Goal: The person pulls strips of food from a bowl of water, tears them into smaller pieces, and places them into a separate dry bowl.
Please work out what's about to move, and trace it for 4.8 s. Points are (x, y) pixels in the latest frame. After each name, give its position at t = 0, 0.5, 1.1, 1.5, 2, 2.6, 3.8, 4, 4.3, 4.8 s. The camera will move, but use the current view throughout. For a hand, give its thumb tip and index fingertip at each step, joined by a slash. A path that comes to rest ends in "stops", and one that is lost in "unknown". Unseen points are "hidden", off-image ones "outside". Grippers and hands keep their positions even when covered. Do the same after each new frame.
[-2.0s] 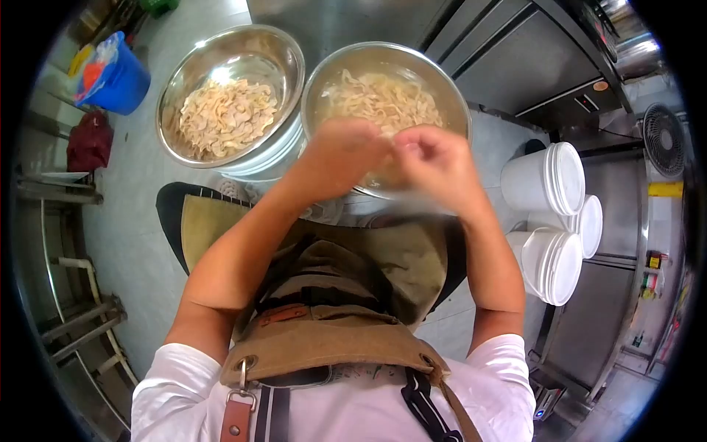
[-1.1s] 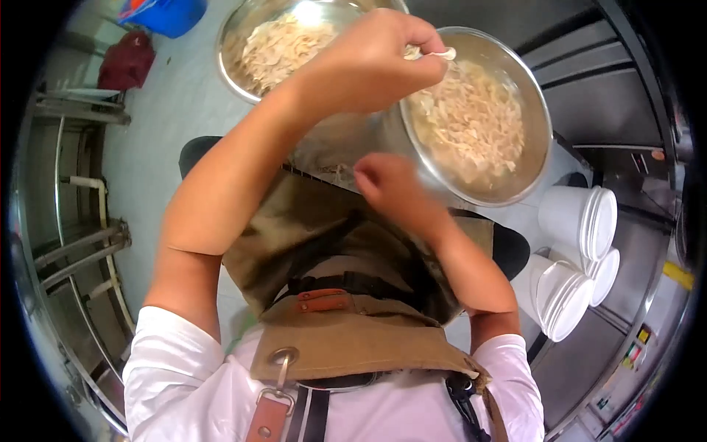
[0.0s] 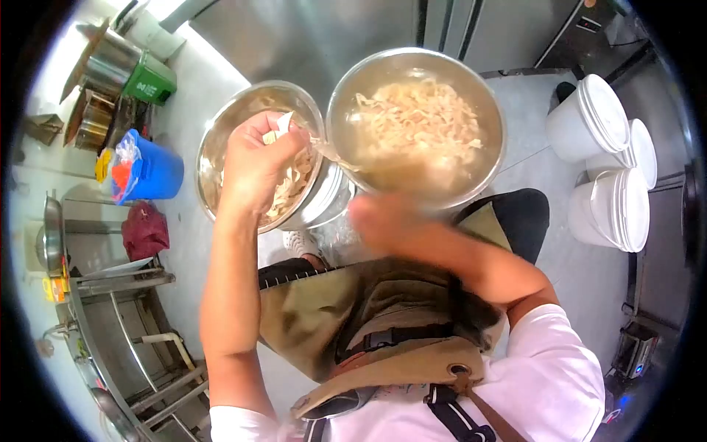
long pale food strip: (318, 144) (374, 82) (384, 12) (409, 17) outside outside hidden hidden hidden hidden
left hand: (303, 132)/(299, 131) (365, 62)/(352, 64) (418, 23)/(399, 24) (435, 26)/(421, 35) outside outside unknown
right hand: (358, 221)/(363, 216) (399, 114)/(389, 109) (422, 58)/(412, 75) (434, 56)/(414, 58) (436, 13)/(419, 26) (450, 20)/(428, 30) unknown

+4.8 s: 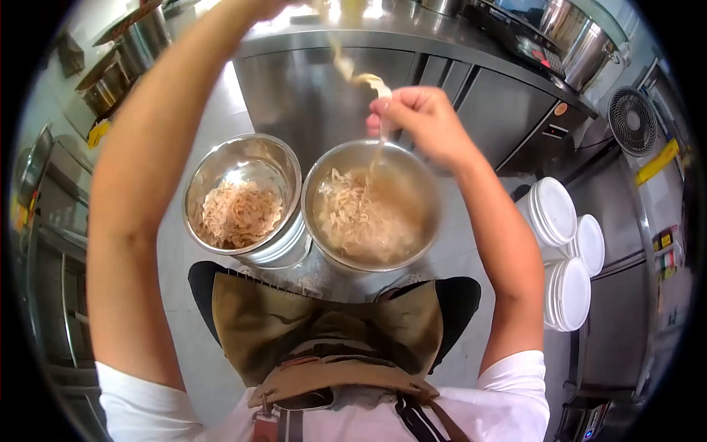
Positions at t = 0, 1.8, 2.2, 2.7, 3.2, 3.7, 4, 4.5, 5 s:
long pale food strip: hidden (375, 85) (352, 107) (328, 133) (331, 148) (334, 160) (323, 170) (362, 209) (351, 225)

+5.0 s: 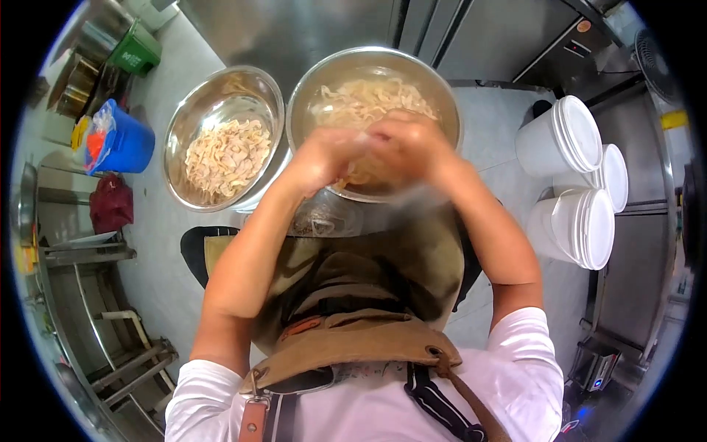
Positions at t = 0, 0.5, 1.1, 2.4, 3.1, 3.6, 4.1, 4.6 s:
long pale food strip: (344, 153) (332, 177) (328, 154) (218, 92) hidden hidden hidden hidden
left hand: (365, 146)/(374, 151) (337, 158)/(363, 139) (327, 141)/(347, 144) (223, 72)/(229, 78) (198, 181)/(196, 174) (256, 178)/(256, 175) (371, 133)/(369, 134) outside
right hand: (374, 142)/(376, 138) (411, 108)/(409, 114) (366, 129)/(353, 140) (367, 136)/(358, 141) (312, 223)/(307, 217) (309, 231)/(294, 217) (414, 184)/(410, 182) (404, 22)/(392, 27)

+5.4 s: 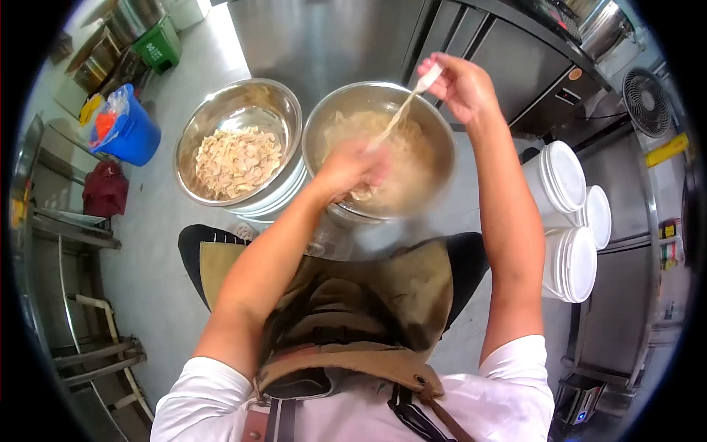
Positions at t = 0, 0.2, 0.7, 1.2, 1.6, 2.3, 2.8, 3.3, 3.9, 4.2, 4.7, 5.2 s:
long pale food strip: (402, 110) (400, 158) (389, 159) (377, 160) (377, 153) (379, 148) (377, 155) (376, 148) (379, 151) (378, 153) (377, 155) (371, 144)
left hand: (383, 154)/(386, 157) (361, 173)/(374, 166) (361, 165)/(363, 170) (366, 148)/(365, 154) (365, 140)/(368, 144) (365, 134)/(370, 141) (379, 152)/(367, 151) (377, 148)/(366, 138) (377, 143)/(364, 133) (374, 144)/(360, 134) (372, 144)/(358, 132) (355, 125)/(342, 113)
right hand: (437, 58)/(428, 62) (413, 128)/(414, 133) (370, 170)/(360, 156) (387, 164)/(375, 165) (391, 166)/(381, 166) (389, 164)/(380, 164) (388, 164)/(370, 139) (383, 163)/(374, 155) (390, 156)/(380, 162) (387, 155)/(379, 164) (389, 165)/(385, 173) (400, 167)/(397, 180)

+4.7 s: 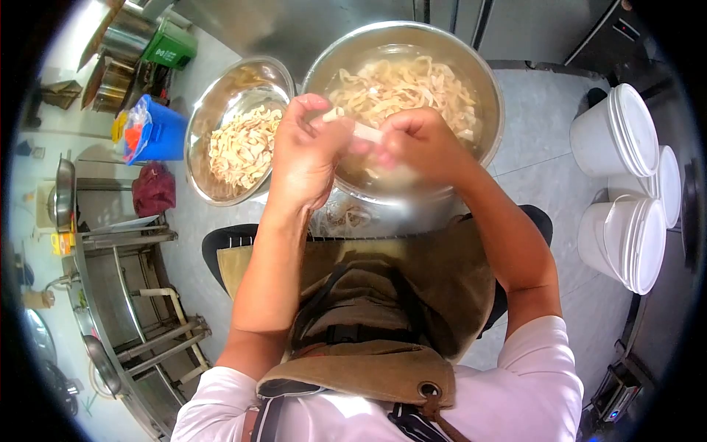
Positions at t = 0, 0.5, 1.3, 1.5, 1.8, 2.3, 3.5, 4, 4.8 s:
long pale food strip: (365, 131) (348, 119) (367, 101) (339, 93) (286, 47) outside (322, 54) outside (321, 1)
left hand: (348, 119)/(329, 105) (311, 101)/(294, 89) (339, 76)/(340, 75) (303, 96)/(290, 101) (194, 38)/(197, 47) unknown
right hand: (386, 141)/(382, 153) (404, 141)/(404, 160) (389, 101)/(382, 125) (372, 93)/(368, 119) (387, 90)/(382, 115) (380, 37)/(365, 63) outside outside/(326, 8) (334, 1)/(316, 30)

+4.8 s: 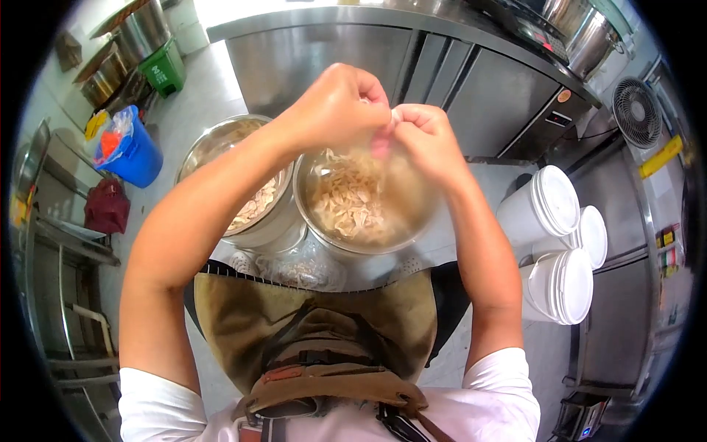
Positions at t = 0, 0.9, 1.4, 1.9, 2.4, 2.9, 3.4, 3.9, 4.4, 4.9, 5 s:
long pale food strip: (390, 122) (323, 143) (280, 176) (316, 149) (359, 144) (362, 136) (367, 137) (343, 114) (353, 106) (402, 57) (424, 24)
left hand: (383, 113)/(376, 117) (318, 126)/(322, 142) (275, 159)/(273, 156) (307, 140)/(312, 149) (352, 131)/(359, 140) (359, 128)/(361, 134) (359, 126)/(362, 130) (334, 99)/(342, 103) (355, 82)/(354, 94) outside outside
right hand: (393, 123)/(379, 132) (330, 233)/(329, 225) (316, 283)/(315, 280) (331, 177)/(332, 169) (383, 161)/(376, 157) (369, 145)/(360, 142) (373, 150)/(367, 151) (372, 202)/(369, 199) (357, 128)/(345, 130) outside outside

